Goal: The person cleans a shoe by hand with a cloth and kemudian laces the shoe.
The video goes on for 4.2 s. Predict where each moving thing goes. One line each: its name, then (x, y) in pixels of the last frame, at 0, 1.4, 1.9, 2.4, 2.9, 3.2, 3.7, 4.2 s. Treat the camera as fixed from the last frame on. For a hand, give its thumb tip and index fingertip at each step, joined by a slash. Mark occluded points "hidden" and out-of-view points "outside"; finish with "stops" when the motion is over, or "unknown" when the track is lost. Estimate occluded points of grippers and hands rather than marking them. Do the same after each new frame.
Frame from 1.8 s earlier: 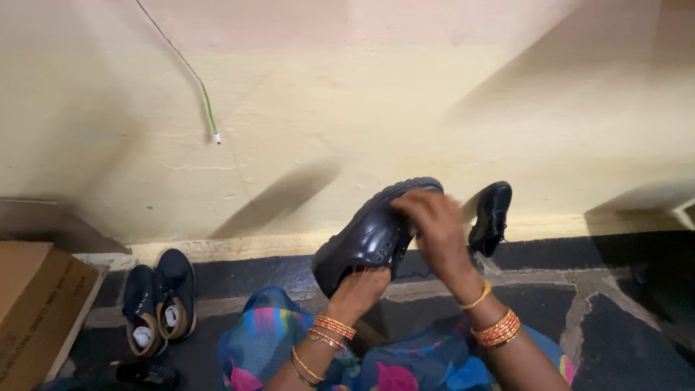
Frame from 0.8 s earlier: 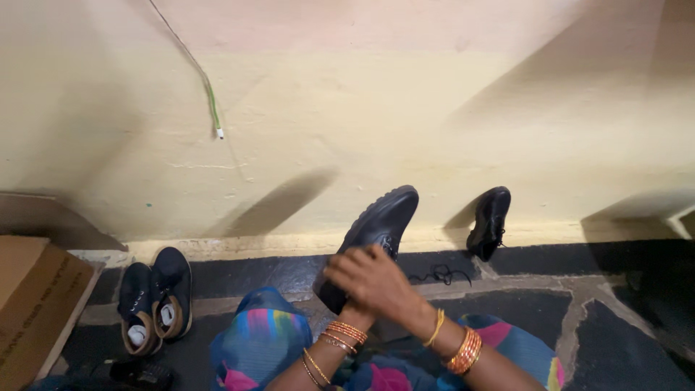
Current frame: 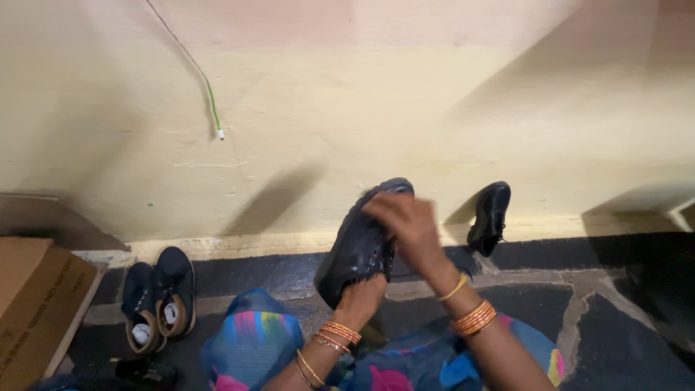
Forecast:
black leather shoe: (363, 239) (357, 219) (367, 247) (320, 224) (377, 246) (345, 227) (340, 212) (336, 203)
dark patterned cloth: hidden (371, 261) (377, 223) (353, 288) (403, 187) (363, 269) hidden hidden
left hand: (379, 283)/(380, 269) (367, 273)/(377, 259) (359, 270)/(376, 239) (267, 229)/(275, 216) (329, 237)/(380, 231) (301, 226)/(349, 217) (291, 208)/(340, 203) (317, 214)/(354, 200)
right hand: (385, 223)/(366, 213) (362, 264)/(356, 247) (373, 220)/(366, 203) (375, 290)/(343, 280) (397, 194)/(391, 177) (371, 263)/(347, 249) (364, 270)/(344, 240) (379, 237)/(398, 199)

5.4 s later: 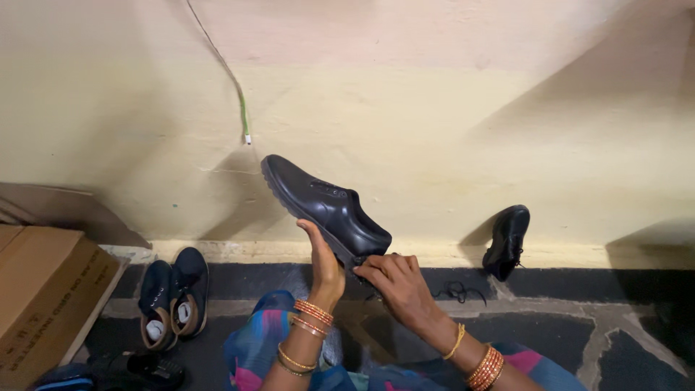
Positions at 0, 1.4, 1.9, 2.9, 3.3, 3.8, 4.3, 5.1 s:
black leather shoe: (329, 210) (367, 217) (342, 208) (390, 230) (383, 226) (378, 216) (390, 222) (417, 231)
dark patterned cloth: hidden (389, 231) (400, 248) hidden hidden hidden hidden hidden
left hand: (303, 227)/(332, 217) (341, 233)/(367, 226) (313, 232)/(324, 216) (365, 273)/(390, 248) (350, 258)/(385, 248) (356, 249)/(360, 263) (360, 239)/(371, 250) (397, 254)/(407, 233)
right hand: (377, 281)/(359, 265) (392, 243)/(380, 229) (392, 258)/(394, 239) (407, 268)/(397, 261) (381, 286)/(374, 267) (399, 247)/(399, 229) (396, 286)/(396, 279) (403, 233)/(395, 214)

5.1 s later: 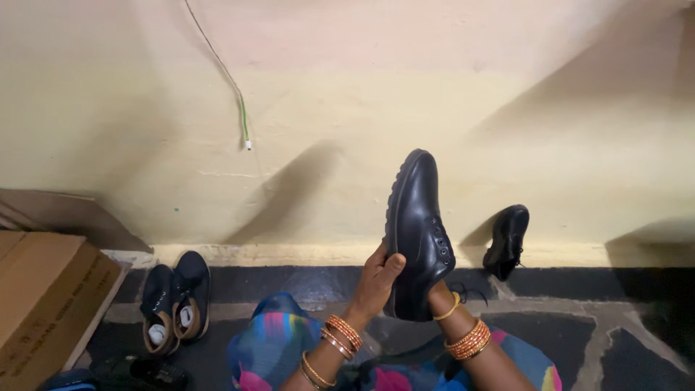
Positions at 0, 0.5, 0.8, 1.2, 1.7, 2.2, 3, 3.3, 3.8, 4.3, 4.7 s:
black leather shoe: (418, 234) (420, 232) (386, 213) (383, 210) (384, 215) (394, 227) (360, 199) (384, 208) (413, 225) (369, 187) (386, 200)
dark patterned cloth: hidden hidden hidden hidden hidden hidden (410, 238) (408, 246) (406, 258) (403, 269) (375, 292)
left hand: (398, 257)/(408, 236) (392, 257)/(410, 249) (359, 241)/(380, 239) (354, 233)/(360, 211) (358, 237)/(369, 221) (373, 245)/(374, 219) (328, 217)/(354, 211) (351, 228)/(360, 230) (391, 262)/(386, 222) (356, 222)/(347, 199) (364, 232)/(368, 210)
right hand: (405, 236)/(397, 217) (409, 249)/(402, 240) (401, 274)/(394, 264) (391, 282)/(386, 279) (395, 280)/(392, 266) (377, 295)/(372, 288) (426, 248)/(426, 227) (393, 275)/(378, 256) (398, 287)/(393, 275) (411, 247)/(404, 230) (376, 302)/(374, 276)

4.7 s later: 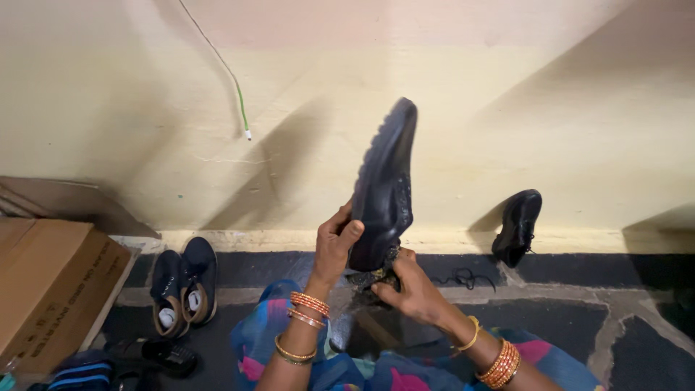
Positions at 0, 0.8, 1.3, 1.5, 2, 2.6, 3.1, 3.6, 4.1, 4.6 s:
black leather shoe: (383, 187) (366, 189) (348, 177) (390, 197) (362, 186) (355, 175) (359, 189) (381, 195) (410, 207) (406, 223)
dark patterned cloth: (375, 280) (415, 280) (386, 244) (400, 250) (430, 265) (387, 238) (444, 205) (366, 253) (379, 236) (461, 167)
left hand: (361, 220)/(366, 197) (339, 225)/(348, 200) (317, 220)/(334, 205) (360, 240)/(361, 202) (339, 236)/(346, 202) (328, 221)/(339, 197) (343, 213)/(340, 191) (352, 215)/(368, 199) (355, 243)/(374, 225) (372, 252)/(392, 237)
right hand: (375, 291)/(373, 264) (432, 274)/(407, 255) (392, 263)/(383, 248) (384, 274)/(379, 258) (431, 257)/(414, 246) (390, 255)/(382, 235) (451, 218)/(443, 199) (383, 275)/(363, 260) (394, 252)/(380, 238) (458, 199)/(453, 165)

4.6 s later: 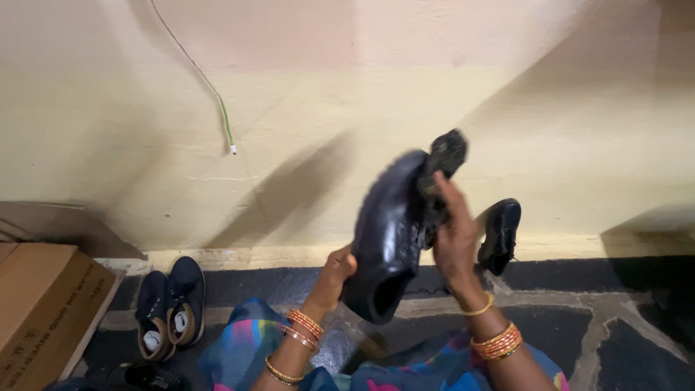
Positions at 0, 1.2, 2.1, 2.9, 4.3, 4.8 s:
black leather shoe: (391, 235) (340, 195) (320, 202) (361, 228) (363, 227) (373, 235)
dark patterned cloth: (440, 179) (375, 255) (373, 285) (372, 239) (357, 285) (400, 259)
left hand: (358, 264)/(379, 248) (372, 248)/(321, 209) (293, 226)/(310, 209) (337, 249)/(354, 234) (338, 246)/(353, 237) (341, 240)/(367, 237)
right hand: (438, 210)/(431, 177) (378, 274)/(368, 257) (392, 293)/(381, 293) (387, 256)/(374, 223) (371, 275)/(351, 259) (392, 254)/(397, 230)

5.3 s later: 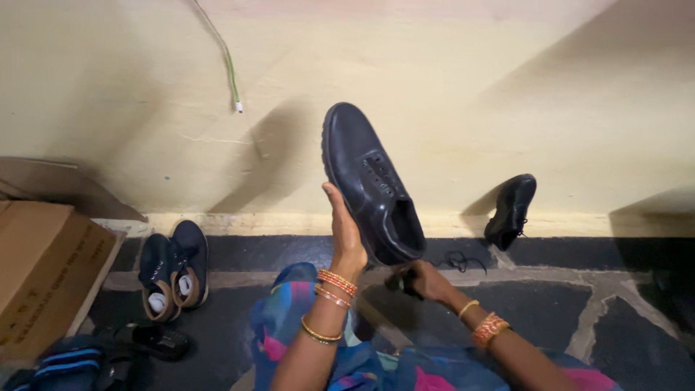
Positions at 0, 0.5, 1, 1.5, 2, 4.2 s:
black leather shoe: (371, 185) (363, 194) (370, 205) (358, 196) (378, 206) (349, 200)
black shoelace: (457, 262) (457, 262) (453, 255) (449, 246) (443, 237) hidden
left hand: (324, 189)/(342, 181) (305, 191)/(356, 178) (308, 192)/(367, 181) (303, 186)/(360, 174) (336, 194)/(374, 187) (325, 226)/(344, 210)
right hand: (411, 284)/(402, 270) (380, 277)/(373, 270) (364, 253)/(363, 249) (388, 232)/(385, 230) (434, 195)/(433, 189) unknown

